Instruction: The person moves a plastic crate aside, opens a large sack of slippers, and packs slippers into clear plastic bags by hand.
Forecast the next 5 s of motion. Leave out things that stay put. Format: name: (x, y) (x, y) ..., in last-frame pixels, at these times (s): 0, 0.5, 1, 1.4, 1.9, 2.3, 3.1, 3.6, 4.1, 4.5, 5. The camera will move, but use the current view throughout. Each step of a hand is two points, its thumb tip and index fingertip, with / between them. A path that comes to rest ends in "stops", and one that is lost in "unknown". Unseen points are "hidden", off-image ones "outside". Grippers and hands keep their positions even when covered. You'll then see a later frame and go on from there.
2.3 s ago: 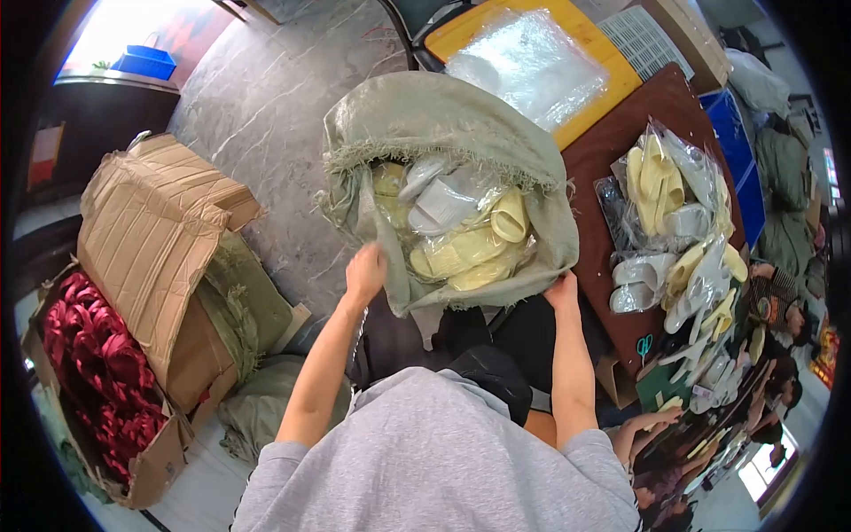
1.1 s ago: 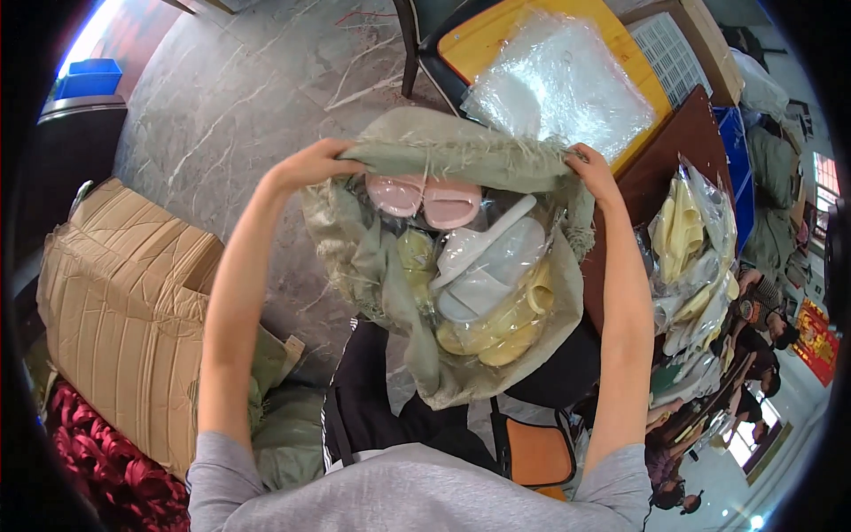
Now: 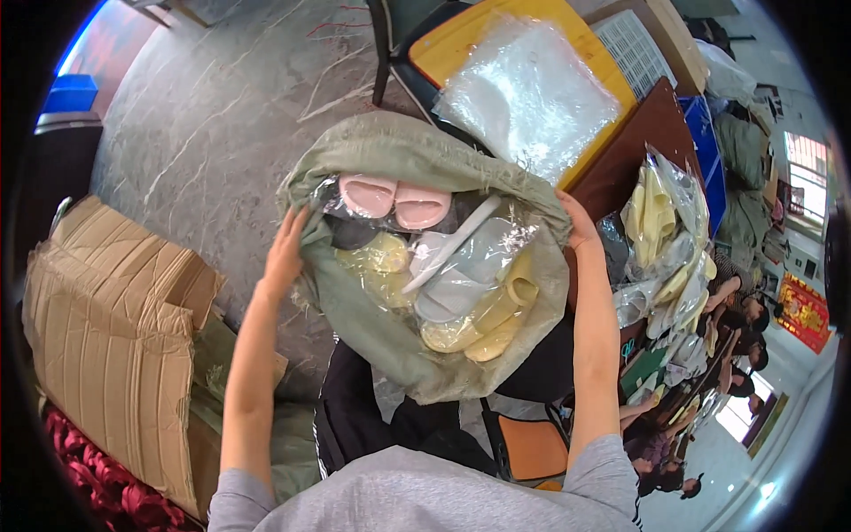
large green woven sack of slippers: (428, 255) (413, 257) (439, 264) (429, 256) (446, 261) (435, 255) (439, 247) (438, 246) (426, 244) (420, 258) (409, 251)
left hand: (300, 258)/(312, 210) (417, 184)/(430, 165) (400, 128)/(405, 127) (426, 139)/(437, 120) (439, 390)/(454, 375) (429, 396)/(443, 366) (355, 316)/(354, 293) (348, 343)/(351, 328) (411, 365)/(422, 345) (408, 382)/(409, 376) (399, 382)/(396, 382)
right hand: (554, 195)/(541, 191) (550, 222)/(558, 211) (594, 245)/(590, 238) (569, 263)/(588, 253) (556, 335)/(568, 315) (538, 337)/(547, 317) (446, 414)/(438, 399) (460, 391)/(472, 372) (503, 356)/(513, 340) (528, 337)/(531, 326) (531, 306)/(537, 296)

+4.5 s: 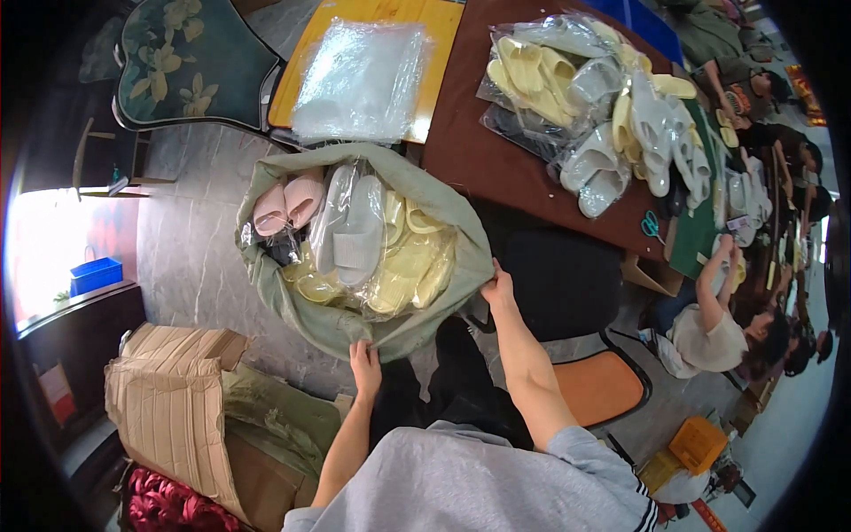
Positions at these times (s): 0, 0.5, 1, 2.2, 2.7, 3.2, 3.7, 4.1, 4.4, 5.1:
large green woven sack of slippers: (363, 249) (352, 247) (347, 226) stops
black office chair with orange backrest: (572, 323) (572, 323) (572, 323) (570, 325) (569, 328) (564, 326) (560, 340) (573, 359) (593, 354) (603, 352)
left hand: (371, 350)/(370, 343) (372, 355)/(375, 358) (364, 343)/(366, 336) (489, 374)/(488, 369) (519, 371)/(509, 375) (527, 384)/(499, 380) (514, 395)/(481, 378) (518, 393)/(499, 397) (548, 388)/(529, 389) (496, 345)/(494, 335)
right hand: (489, 263)/(487, 251) (454, 230)/(461, 218) (559, 332)/(562, 322) (582, 393)/(587, 386) (588, 406)/(591, 399) (610, 403)/(611, 402) (592, 424)/(593, 421) (598, 438)/(599, 436) (614, 433)/(616, 431) (600, 427)/(603, 428)

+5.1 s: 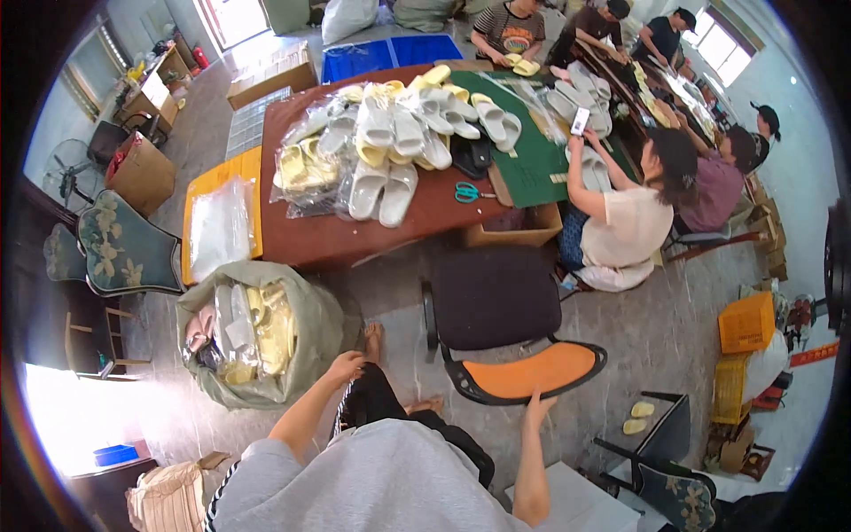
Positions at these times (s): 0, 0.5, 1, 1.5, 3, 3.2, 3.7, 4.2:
black office chair with orange backrest: (503, 322) (502, 316) (505, 317) (482, 245) stops
pair of light grey slippers: (390, 129) (390, 129) (390, 129) (390, 129) (340, 141) (337, 134) (348, 129) (366, 121)
clear plastic bag: (390, 132) (390, 132) (390, 132) (390, 132) (340, 146) (337, 137) (349, 132) (364, 128)
left hand: (365, 361)/(367, 356) (295, 311)/(300, 308) (290, 299)/(295, 298) (306, 262)/(308, 263) (305, 149)/(312, 151) (299, 150)/(305, 152) (296, 138)/(303, 141) (301, 117)/(310, 118)
right hand: (539, 387)/(554, 387) (508, 397)/(524, 408) (514, 404)/(524, 411) (440, 179)/(447, 179) (374, 108)/(374, 112) (396, 78)/(391, 78) (394, 102)/(393, 84) (396, 105)/(393, 95)

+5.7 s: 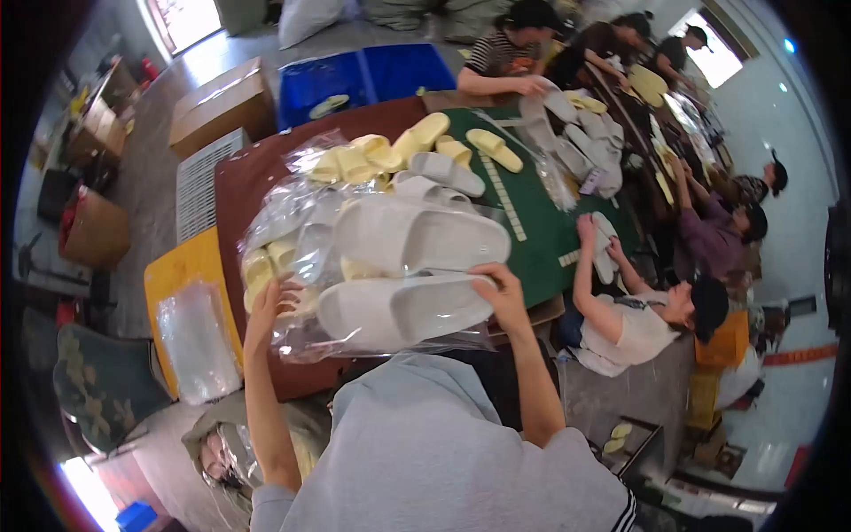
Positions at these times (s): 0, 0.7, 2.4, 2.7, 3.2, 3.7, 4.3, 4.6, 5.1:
pair of light grey slippers: (412, 270) (442, 251) (439, 209) (429, 200) (483, 181) (484, 189) stops
clear plastic bag: (379, 282) (358, 280) (325, 332) (323, 368) (316, 364) (296, 360) (299, 335) (308, 334) (301, 305)
pair of pale yellow slippers: hidden (370, 230) (370, 230) (370, 230) (370, 230) (360, 243) (337, 279) (313, 284) (306, 282)
clear plastic bag: hidden (370, 233) (370, 233) (370, 233) (370, 233) (361, 246) (340, 292) (314, 293) (308, 282)
left hand: (276, 280)/(292, 275) (297, 270)/(305, 279) (254, 366)/(265, 365) (265, 373)/(278, 373) (269, 373)/(281, 372) (265, 362)/(265, 350) (287, 330)/(278, 307) (287, 307)/(297, 305) (230, 309)/(246, 292)
right hand: (473, 286)/(473, 274) (490, 276)/(488, 271) (434, 237)/(453, 230) (437, 223)/(450, 204) (482, 221)/(493, 204) (365, 259)/(361, 243) (373, 235)/(372, 234) (360, 248)/(359, 249) (417, 245)/(408, 238)

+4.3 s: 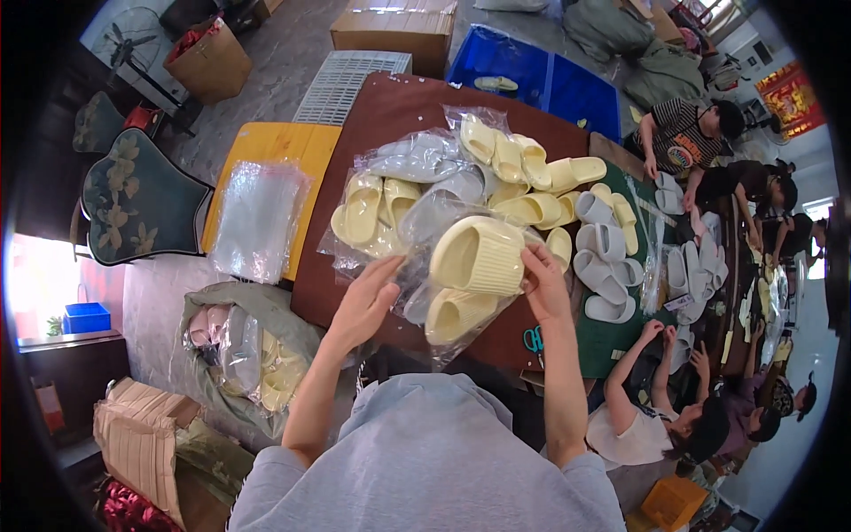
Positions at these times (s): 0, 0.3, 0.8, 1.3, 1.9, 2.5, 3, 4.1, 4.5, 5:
clear plastic bag: (406, 299) (413, 302) (424, 272) (414, 298) (393, 302) (414, 301) (408, 302) (437, 249) (419, 242) (327, 193)
pair of pale yellow slippers: (476, 273) (453, 263) (448, 258) (431, 279) (499, 246) (517, 250) (526, 284) (510, 292) (533, 308) (619, 292)
clear plastic bag: (472, 286) (450, 273) (452, 259) (441, 280) (490, 256) (506, 260) (494, 274) (486, 258) (449, 241) (370, 179)
left hand: (398, 288)/(398, 259) (412, 267)/(418, 268) (352, 232)/(375, 225) (349, 245)/(368, 249) (365, 242)/(378, 256) (379, 250)/(387, 263) (361, 281)/(367, 269) (392, 177)/(385, 194) (372, 156)/(371, 172) (246, 154)/(253, 162)
right hand: (526, 252)/(524, 249) (516, 260)/(513, 260) (555, 287)/(549, 274) (503, 325)/(505, 280) (547, 307)/(566, 293) (566, 311)/(585, 299) (589, 325)/(605, 312) (558, 333)/(569, 322) (578, 340)/(590, 332) (625, 346)/(636, 342)

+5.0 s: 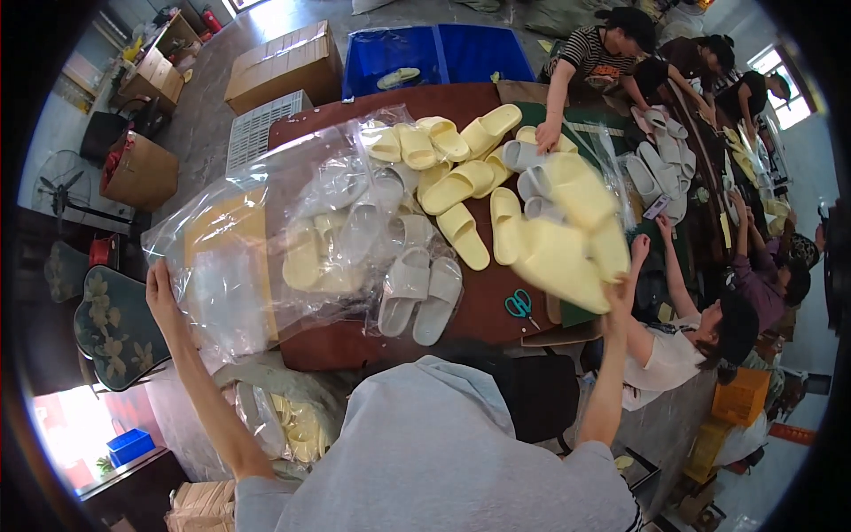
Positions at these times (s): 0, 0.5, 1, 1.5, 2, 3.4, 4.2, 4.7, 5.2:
clear plastic bag: (246, 259) (280, 285) (270, 297) (307, 311) (341, 296) (347, 317) (216, 301) (234, 296) (235, 293)
pair of pale yellow slippers: (572, 233) (628, 216) (587, 207) stops
clear plastic bag: (273, 233) (295, 267) (278, 283) (309, 303) (341, 282) (348, 306) (216, 296) (235, 293) (236, 291)
left hand: (171, 258)/(180, 261) (225, 264)/(227, 257) (241, 329)/(237, 319) (247, 375)/(210, 346) (278, 334)/(287, 325) (288, 345)/(293, 339) (206, 356)/(197, 356) (225, 346)/(212, 346) (224, 350)/(218, 354)
right hand: (602, 285)/(613, 276) (615, 248)/(624, 248) (368, 269)/(361, 194) (354, 291)/(348, 282) (358, 230)/(345, 215) (426, 303)/(427, 302) (223, 247)/(220, 231) (331, 261)/(331, 245) (463, 310)/(464, 318)

